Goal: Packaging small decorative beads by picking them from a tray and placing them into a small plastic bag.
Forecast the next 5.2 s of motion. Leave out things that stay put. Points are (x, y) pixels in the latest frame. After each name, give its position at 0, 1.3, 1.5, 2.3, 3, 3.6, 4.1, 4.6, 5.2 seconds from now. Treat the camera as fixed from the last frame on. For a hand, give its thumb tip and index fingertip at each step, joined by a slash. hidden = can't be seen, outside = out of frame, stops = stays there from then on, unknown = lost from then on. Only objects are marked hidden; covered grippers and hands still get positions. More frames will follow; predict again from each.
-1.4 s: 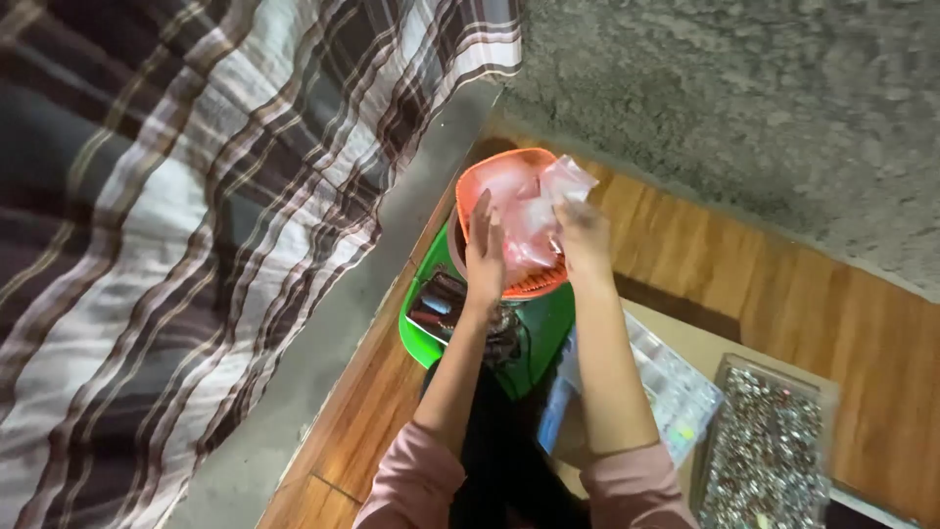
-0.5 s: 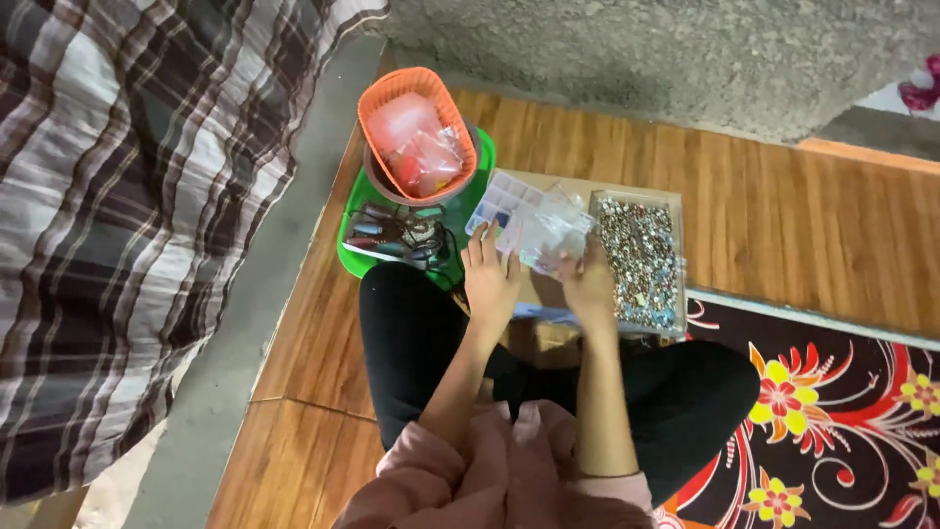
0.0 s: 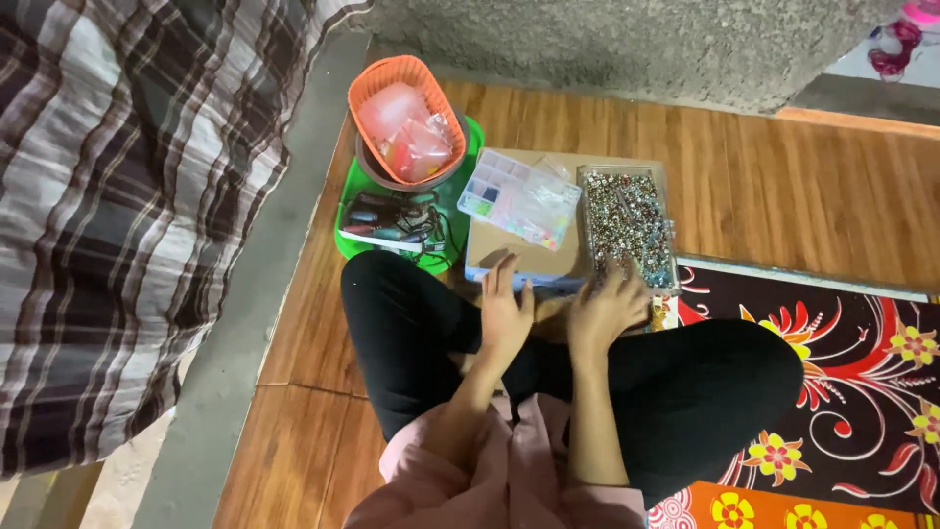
small clear plastic bag: hidden hidden (534, 288) (550, 320) (546, 331) (542, 326) (546, 389) (541, 367) (550, 297)
clear tray of mixed beads: (627, 231) (609, 279) stops
left hand: (528, 285)/(522, 256) (493, 252)/(491, 240) (520, 289)/(516, 279) (556, 346)/(555, 292) (556, 362)/(559, 296) (549, 331)/(551, 300) (551, 378)/(565, 388) (551, 357)/(552, 368) (556, 302)/(562, 291)
right hand: (587, 281)/(606, 257) (552, 302)/(574, 275) (555, 304)/(547, 298) (554, 332)/(543, 323) (558, 335)/(543, 335) (566, 327)/(554, 312) (559, 393)/(554, 379) (554, 356)/(551, 354) (617, 258)/(628, 257)

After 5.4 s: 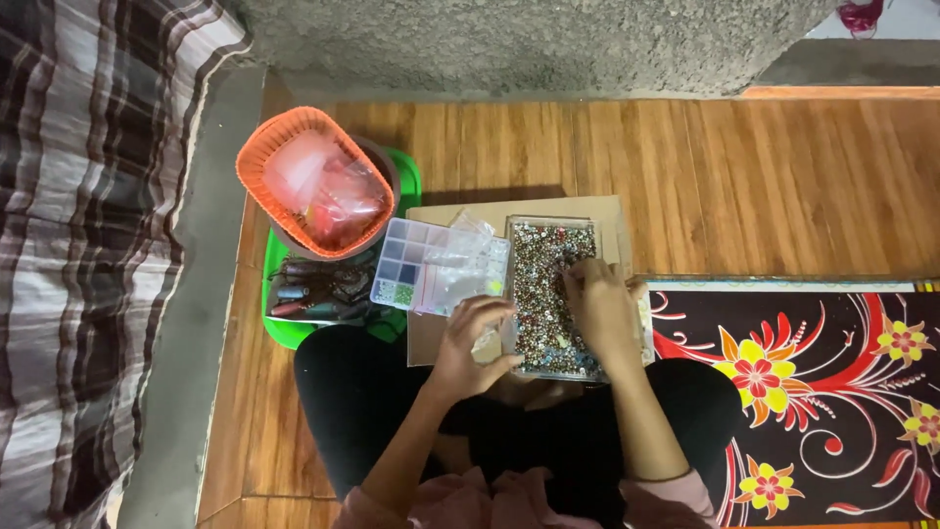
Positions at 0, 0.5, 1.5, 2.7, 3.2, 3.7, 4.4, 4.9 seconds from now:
small clear plastic bag: (492, 341) (499, 317) (498, 321) (494, 324) (497, 323) stops
left hand: (530, 361)/(516, 310) (530, 329)/(515, 286) (527, 344)/(512, 292) (517, 342)/(510, 296) (521, 334)/(515, 298) (519, 334)/(513, 296) (525, 331)/(515, 295) (527, 331)/(516, 295)
right hand: (565, 279)/(571, 282) (570, 238)/(568, 240) (578, 335)/(576, 321) (565, 291)/(558, 278) (569, 302)/(562, 295) (560, 323)/(568, 319) (541, 293)/(549, 289) (547, 297)/(569, 300)

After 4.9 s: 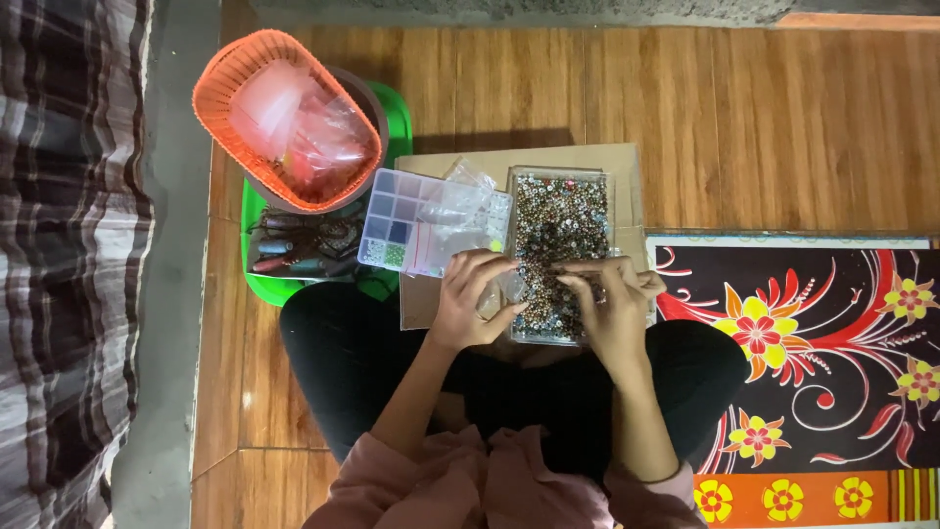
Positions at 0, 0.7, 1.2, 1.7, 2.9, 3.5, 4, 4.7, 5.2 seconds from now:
left hand: (527, 301)/(518, 262) (525, 300)/(519, 261) (524, 300)/(518, 262) (525, 299)/(517, 261) (516, 294)/(507, 256) (516, 296)/(507, 258) (522, 295)/(514, 256) (514, 286)/(507, 252) (516, 281)/(505, 249)
right hand: (555, 268)/(579, 272) (536, 255)/(554, 262) (555, 267)/(561, 266) (540, 260)/(551, 263) (543, 269)/(552, 269) (541, 266)/(543, 264) (545, 283)/(548, 278) (541, 257)/(541, 250) (543, 258)/(546, 252)

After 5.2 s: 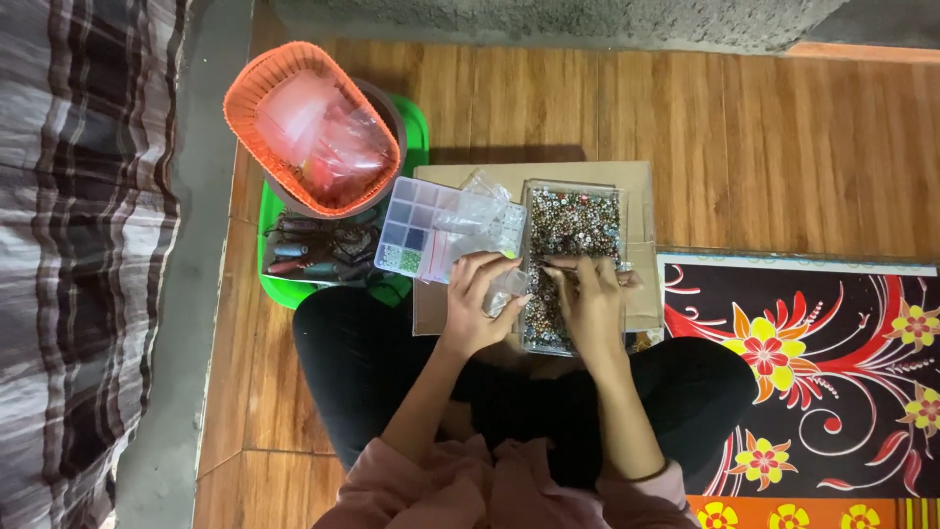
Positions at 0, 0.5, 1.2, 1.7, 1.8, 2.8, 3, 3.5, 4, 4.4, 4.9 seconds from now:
small clear plastic bag: (507, 288) (507, 286) (508, 284) (509, 286) (508, 286) (514, 295) (477, 307) (514, 350) (526, 351) stops
left hand: (528, 292)/(518, 260) (529, 290)/(518, 257) (529, 291)/(521, 259) (530, 290)/(522, 258) (528, 288)/(520, 258) (537, 299)/(527, 265) (476, 318)/(479, 285) (536, 370)/(529, 325) (538, 370)/(537, 332) (539, 367)/(538, 327) (538, 363)/(538, 322)
right hand: (556, 270)/(558, 263) (556, 268)/(558, 267) (542, 266)/(548, 261) (551, 266)/(558, 266) (553, 266)/(561, 265) (550, 303)/(559, 297) (604, 351)/(617, 344) (588, 335)/(600, 336) (562, 334)/(571, 332) (566, 336)/(573, 333) (558, 330)/(566, 325)

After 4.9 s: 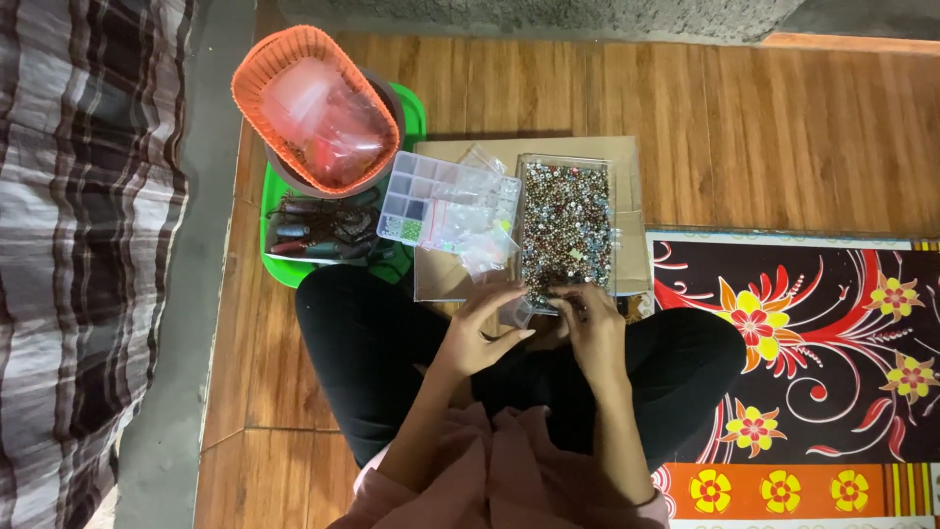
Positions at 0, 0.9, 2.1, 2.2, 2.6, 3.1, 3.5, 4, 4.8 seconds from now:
right hand: (549, 300)/(557, 295) (541, 297)/(545, 291) (543, 307)/(550, 309) (535, 307)/(551, 314) (536, 297)/(548, 293) (535, 294)/(544, 290) (524, 305)/(552, 319) (535, 292)/(541, 290) (532, 301)/(540, 301)

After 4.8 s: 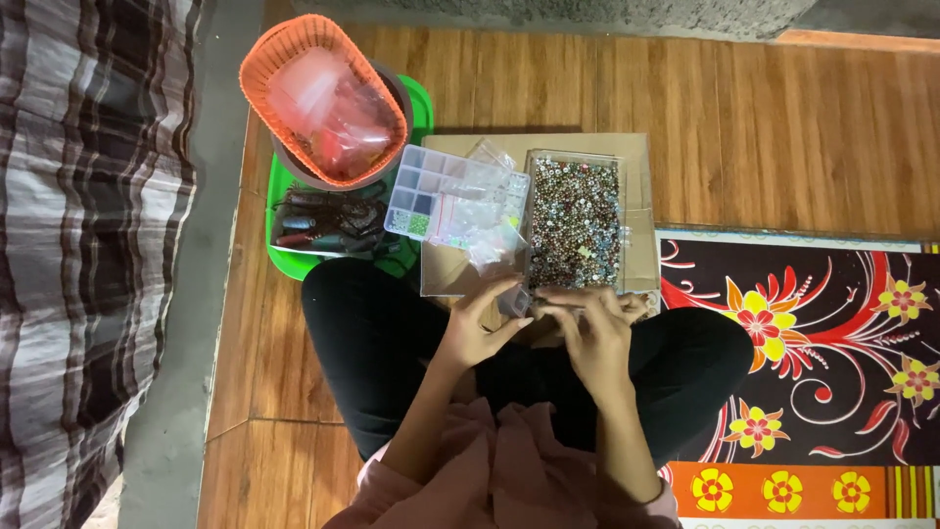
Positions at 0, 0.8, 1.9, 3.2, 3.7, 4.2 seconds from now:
right hand: (538, 299)/(547, 299) (541, 291)/(554, 295) (534, 282)/(538, 281) (542, 288)/(555, 293) stops

